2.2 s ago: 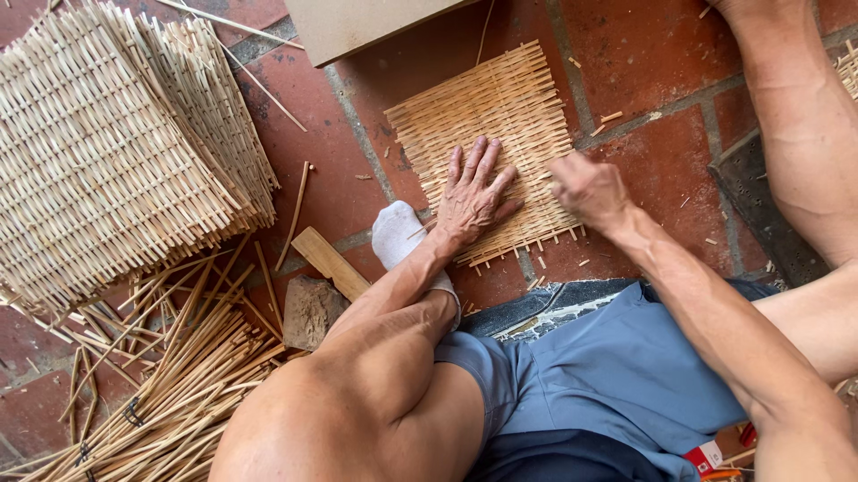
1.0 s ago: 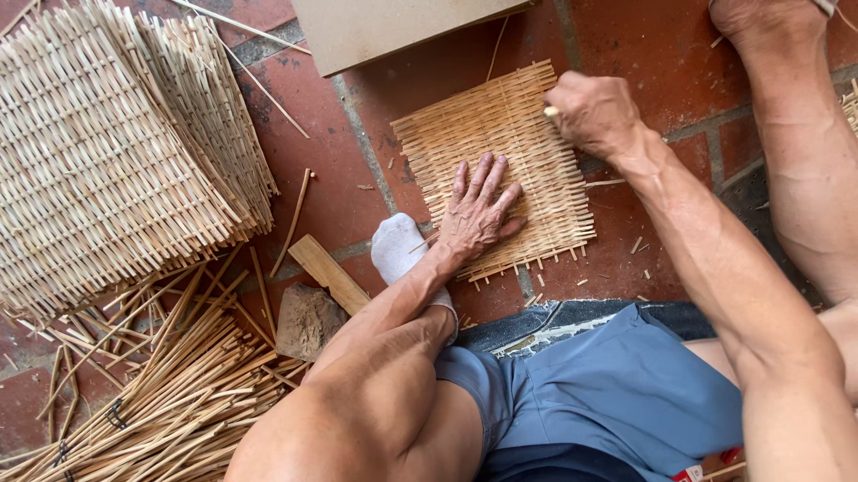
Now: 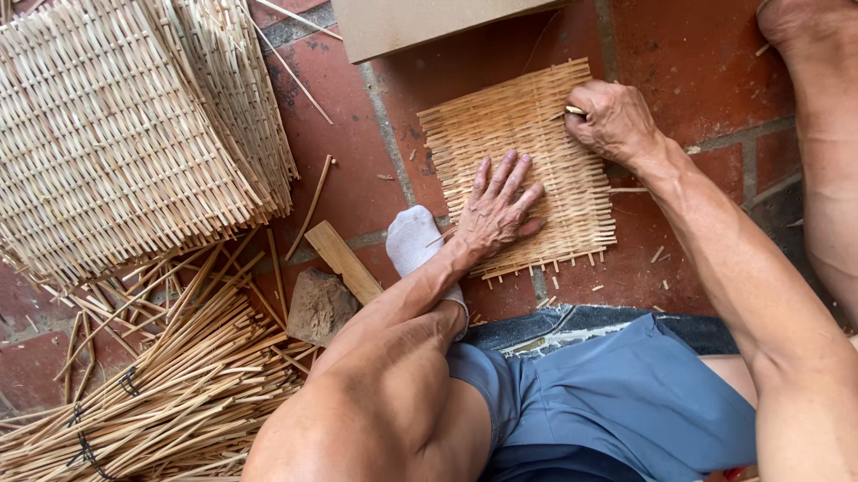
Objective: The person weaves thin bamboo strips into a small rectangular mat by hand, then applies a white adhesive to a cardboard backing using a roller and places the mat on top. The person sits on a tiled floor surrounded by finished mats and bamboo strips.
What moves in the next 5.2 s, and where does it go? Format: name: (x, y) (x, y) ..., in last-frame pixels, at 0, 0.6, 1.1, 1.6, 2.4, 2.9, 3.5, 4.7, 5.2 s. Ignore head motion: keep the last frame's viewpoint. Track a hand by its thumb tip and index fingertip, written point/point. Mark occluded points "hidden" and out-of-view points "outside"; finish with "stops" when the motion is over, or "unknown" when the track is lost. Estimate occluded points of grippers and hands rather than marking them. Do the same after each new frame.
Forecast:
small woven bamboo mat: (516, 167) (514, 167) (512, 166) (514, 167) (522, 168) (557, 153) (588, 192) (575, 211) (588, 193)
short flat bamboo stick: (576, 111) (636, 88) (618, 109) (636, 108) (676, 163) stops
left hand: (543, 223)/(538, 183) (539, 222)/(529, 178) (539, 222)/(528, 178) (532, 209)/(524, 174) (449, 210)/(445, 194) (458, 215)/(461, 196) (453, 236)/(456, 226) (442, 236)/(445, 225) (439, 204)/(444, 198)
right hand: (577, 105)/(590, 118) (621, 86)/(617, 94) (591, 120)/(606, 125) (617, 125)/(621, 120) (608, 174)/(617, 167) (675, 228)/(679, 204) (701, 287)/(696, 258) (680, 295)/(683, 265) (686, 263)/(695, 236)

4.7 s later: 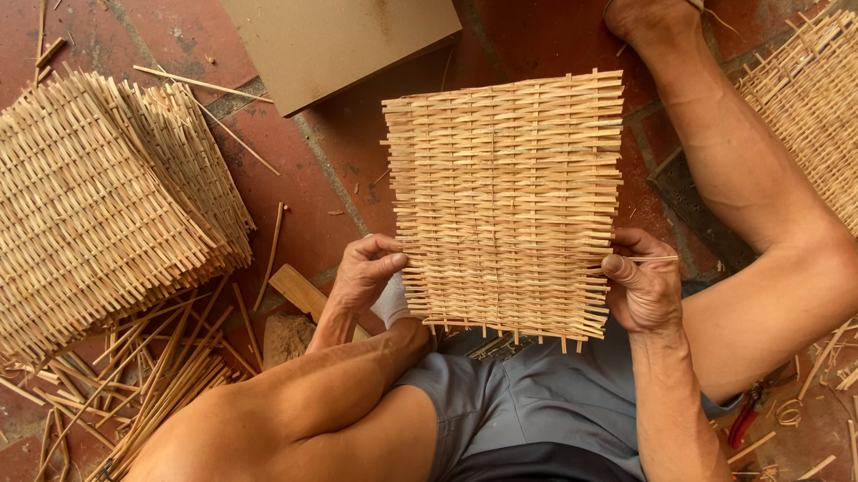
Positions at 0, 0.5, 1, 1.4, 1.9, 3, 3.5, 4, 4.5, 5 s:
small woven bamboo mat: (505, 208) (511, 188) (512, 154) (482, 166) stops
left hand: (400, 258)/(401, 248) (388, 226)/(392, 221) (342, 184)/(349, 173) (419, 217)/(407, 193) (413, 251)/(404, 238) (359, 175)/(325, 152) (405, 262)/(387, 242) (407, 264)/(391, 244) (405, 260)/(388, 236) (407, 261)/(389, 237)
right hand: (612, 261)/(609, 235) (608, 231)/(612, 208) (538, 246)/(545, 237) (576, 199)/(574, 183) (614, 102)/(613, 91) outside outside outside outside outside

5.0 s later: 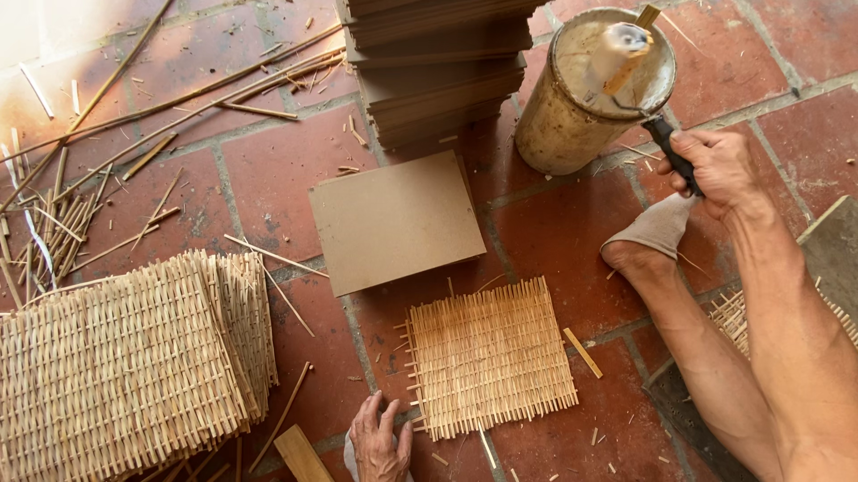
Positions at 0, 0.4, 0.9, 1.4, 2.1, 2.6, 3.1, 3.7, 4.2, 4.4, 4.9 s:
glue roller with black handle: (643, 96) (644, 94) (695, 50) (459, 186) (456, 189) (484, 158) (370, 175) (445, 239) (450, 252) (433, 241) (481, 219)
left hand: (408, 426)/(394, 398) (411, 427)/(396, 400) (413, 425)/(398, 397) (420, 425)/(406, 400) (421, 425)/(407, 401) (417, 428)/(403, 403) (421, 424)/(407, 400) (419, 418)/(406, 395) (415, 409)/(405, 388) stops
right hand: (676, 138)/(664, 144) (673, 147)/(682, 136) (708, 127)/(721, 105) (506, 217)/(505, 199) (502, 191)/(500, 170) (519, 148)/(515, 128) (413, 200)/(419, 194) (489, 262)/(487, 249) (492, 275)/(493, 260) (465, 273)/(469, 262) (494, 260)/(499, 273)

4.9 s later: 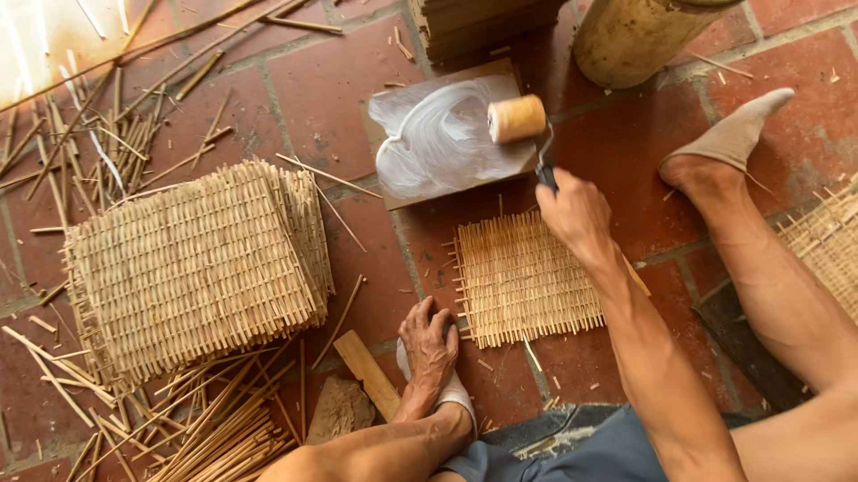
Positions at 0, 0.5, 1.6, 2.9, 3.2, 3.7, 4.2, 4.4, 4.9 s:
glue roller with black handle: (534, 137) (467, 89) (448, 140) (628, 130) (519, 132) (546, 105) (454, 105) (393, 116) (570, 57)
right hand: (546, 179)/(550, 193) (502, 119)/(498, 109) (508, 139)/(498, 121) (683, 134)/(676, 112) (585, 132)/(574, 112) (608, 95)/(594, 76) (513, 98)/(502, 79) (452, 103)/(439, 87) (617, 44)/(611, 27)

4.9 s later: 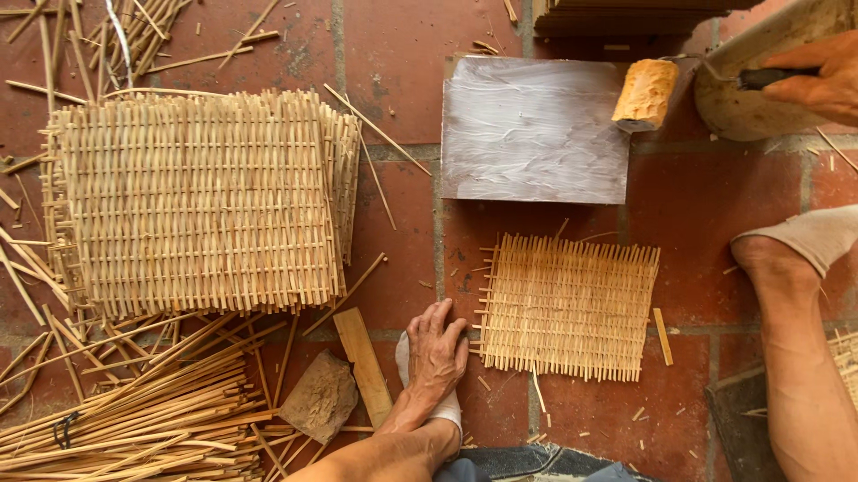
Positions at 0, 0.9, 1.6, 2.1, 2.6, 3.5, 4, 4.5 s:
glue roller with black handle: (686, 83) (702, 71) outside outside outside outside outside hidden
brown cardboard backing sheet: (536, 130) (536, 130) (536, 130) (536, 130) (532, 132) (533, 126) (558, 168) (630, 299)
left hand: (463, 341)/(461, 321) (457, 339)/(456, 319) (445, 325)/(444, 306) (411, 121)/(412, 141) (433, 102)/(443, 131) (413, 85)/(427, 125) (442, 122)/(447, 155) (437, 245)/(458, 238)
right hand: (745, 87)/(745, 64) (770, 42)/(765, 27) outside (646, 133)/(644, 118) (622, 141)/(608, 121) (625, 137)/(617, 129) (660, 167)/(642, 152) (764, 316)/(708, 299)

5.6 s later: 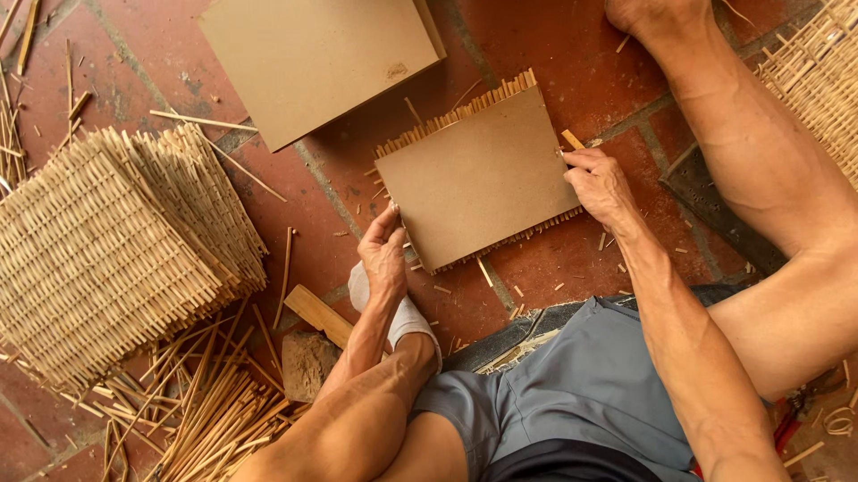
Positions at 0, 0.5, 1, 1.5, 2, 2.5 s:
brown cardboard backing sheet: (477, 178) (476, 172) (491, 170) (495, 168) (493, 168) (485, 172)
left hand: (401, 227)/(395, 204) (399, 226)/(394, 201) (413, 223)/(416, 199) (407, 221)/(415, 194) (405, 210)/(410, 190) (426, 214)/(418, 196)
right hand: (570, 179)/(565, 161) (578, 176)/(562, 153) (591, 169)/(578, 145) (596, 168)/(583, 142) (591, 167)/(581, 144) (547, 175)/(574, 149)

